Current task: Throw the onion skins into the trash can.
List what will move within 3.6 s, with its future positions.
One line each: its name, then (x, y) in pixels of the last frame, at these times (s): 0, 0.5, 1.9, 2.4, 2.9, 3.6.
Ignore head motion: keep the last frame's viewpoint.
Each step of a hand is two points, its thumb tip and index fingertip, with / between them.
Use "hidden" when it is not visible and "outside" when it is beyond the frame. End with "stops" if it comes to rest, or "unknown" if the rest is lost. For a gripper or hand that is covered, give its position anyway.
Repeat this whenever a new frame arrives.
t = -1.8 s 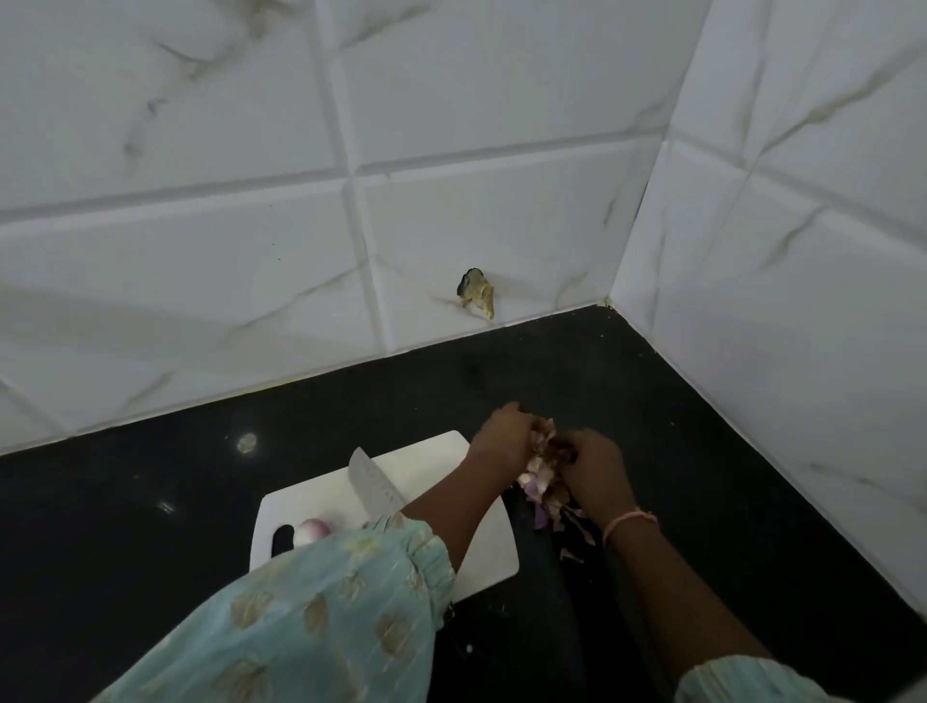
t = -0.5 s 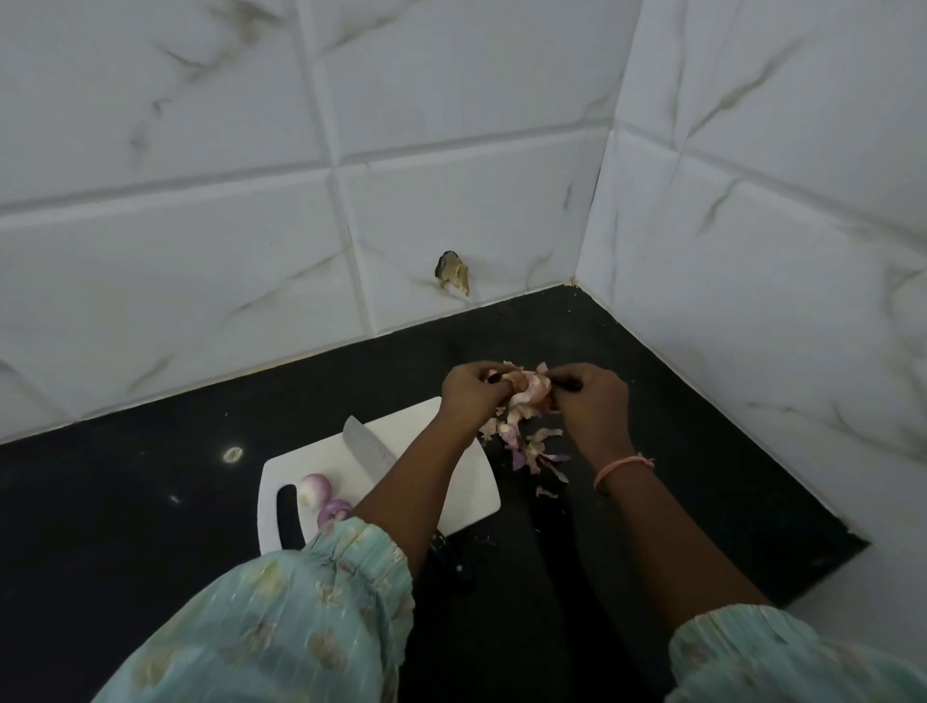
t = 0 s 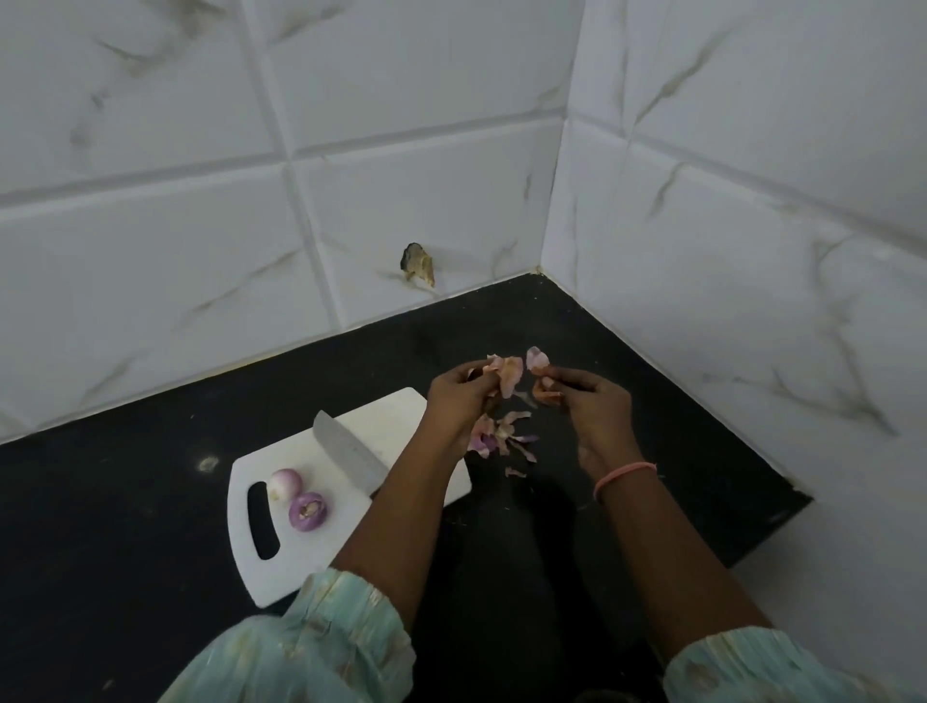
bunch of onion skins: (519, 374) (718, 550) outside hidden hidden hidden
bunch of onion skins: (501, 435) (501, 435) (501, 435) (501, 435) (501, 435) (479, 425)
left hand: (501, 374)/(501, 365) (704, 556)/(707, 543) outside (792, 654)/(809, 668) (487, 444)/(469, 412) (470, 429)/(470, 416)
right hand: (546, 383)/(546, 369) (737, 560)/(738, 545) outside (809, 663)/(814, 655) (517, 495)/(543, 447) (478, 441)/(471, 401)

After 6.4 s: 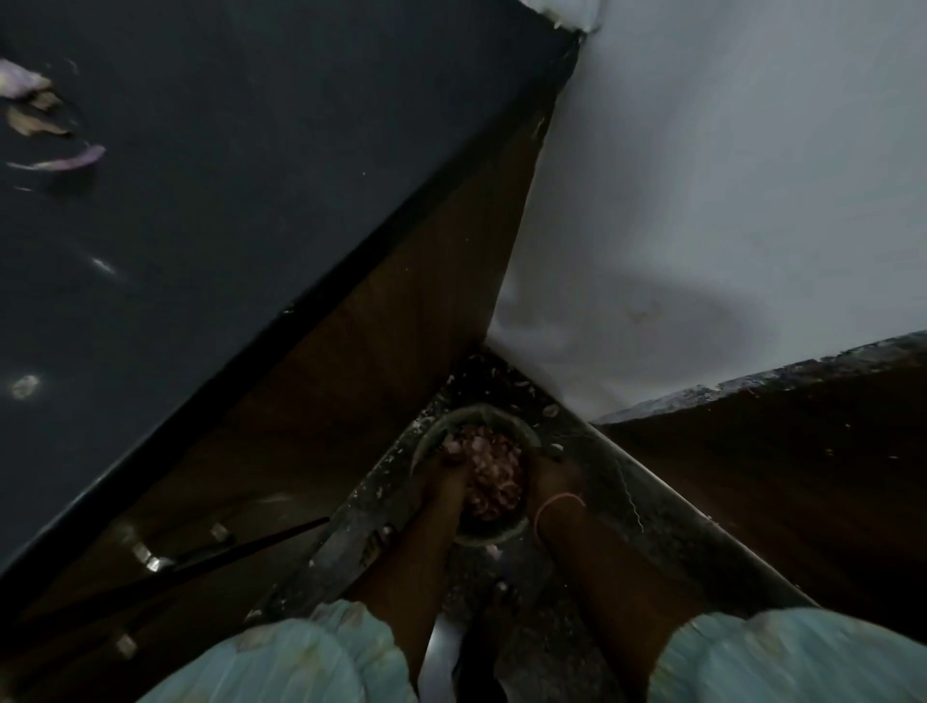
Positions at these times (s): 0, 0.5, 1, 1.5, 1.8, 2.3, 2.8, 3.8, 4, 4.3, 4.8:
small bunch of onion skin scraps: (36, 110) (36, 110) (36, 110) (36, 110) (36, 110) outside outside outside (67, 139) (43, 100) (298, 90)
left hand: (472, 461)/(457, 461) (552, 365)/(557, 355) outside outside outside outside outside outside outside outside (182, 31)/outside
right hand: (519, 453)/(516, 459) (567, 369)/(566, 355) (69, 105)/(130, 75) outside outside outside outside outside outside outside (202, 43)/outside

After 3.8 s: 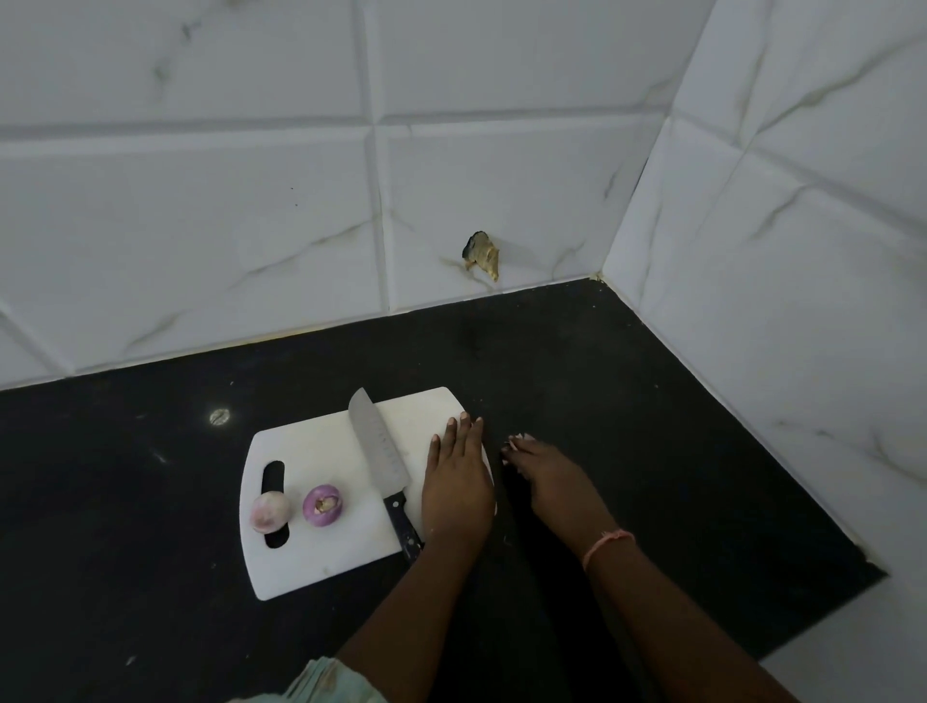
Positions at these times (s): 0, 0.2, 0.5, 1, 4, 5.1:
small bunch of onion skin scraps: (514, 444) (534, 469) (553, 467) (736, 584) hidden hidden
left hand: (477, 459)/(471, 407) (474, 455)/(473, 409) (525, 473)/(526, 436) (749, 606)/(763, 584) outside (480, 467)/(469, 424)
right hand: (524, 466)/(501, 434) (539, 485)/(525, 471) (552, 471)/(555, 455) (752, 610)/(761, 587) outside (517, 509)/(551, 461)

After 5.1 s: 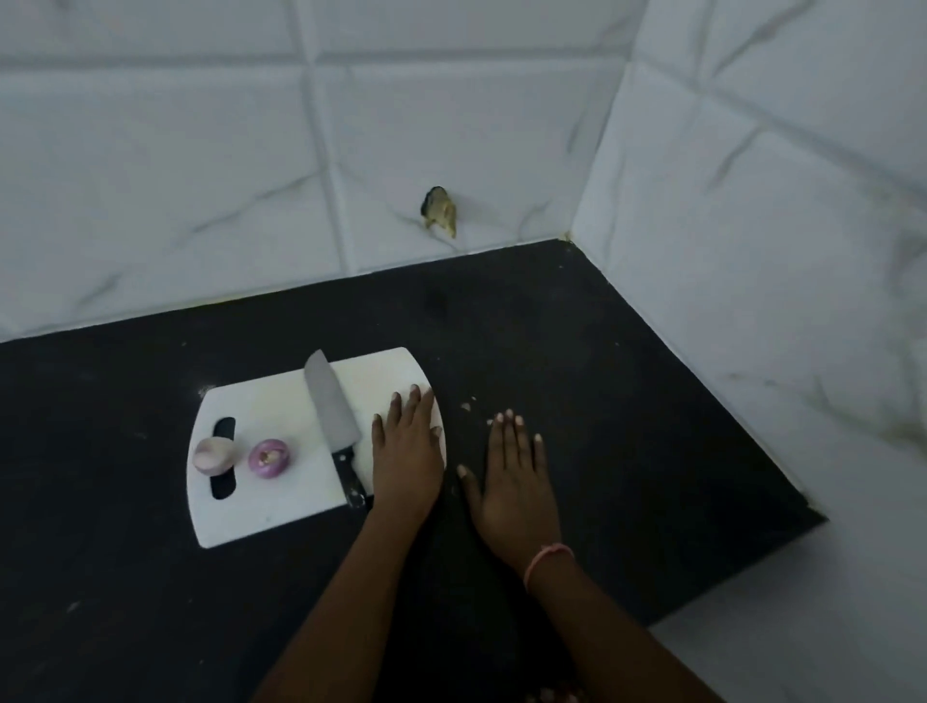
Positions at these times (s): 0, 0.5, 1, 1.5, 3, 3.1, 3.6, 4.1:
left hand: (431, 422)/(422, 379) (430, 419)/(421, 380) (430, 420)/(422, 383) (431, 419)/(422, 382) (405, 423)/(430, 410) (401, 425)/(426, 413) (403, 431)/(427, 421) (421, 447)/(447, 435)
right hand: (465, 460)/(502, 414) (457, 428)/(457, 409) (491, 453)/(506, 417) (460, 494)/(452, 471) (504, 438)/(495, 421) (483, 468)/(482, 448) (460, 506)/(456, 502) (501, 517)/(484, 499)

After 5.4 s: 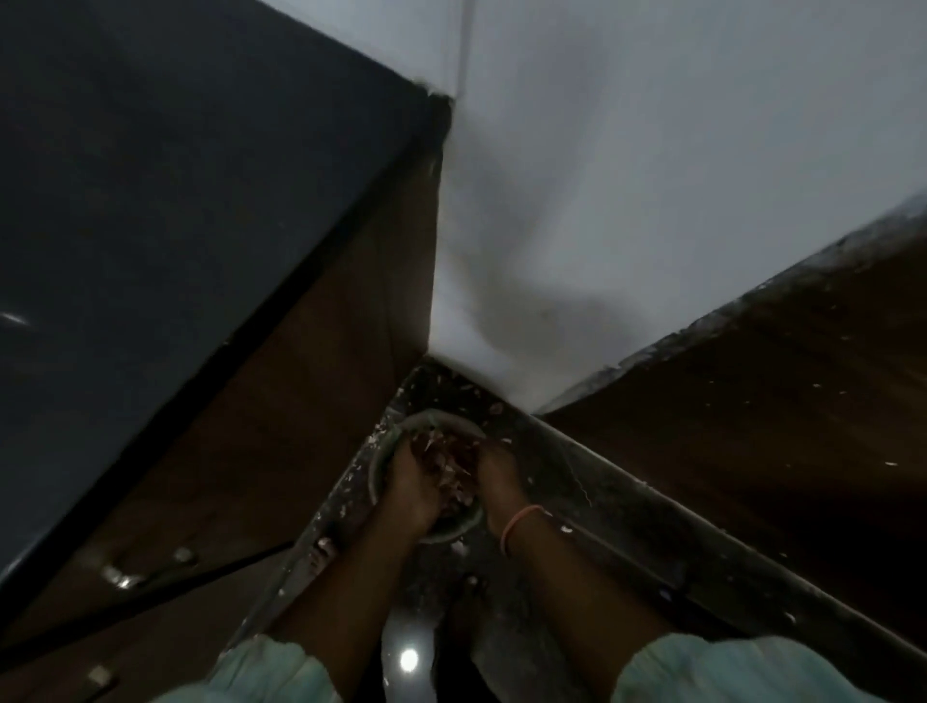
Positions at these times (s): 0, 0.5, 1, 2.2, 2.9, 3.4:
right hand: (467, 452)/(460, 452) (439, 445)/(440, 438) (447, 443)/(451, 435) outside outside outside

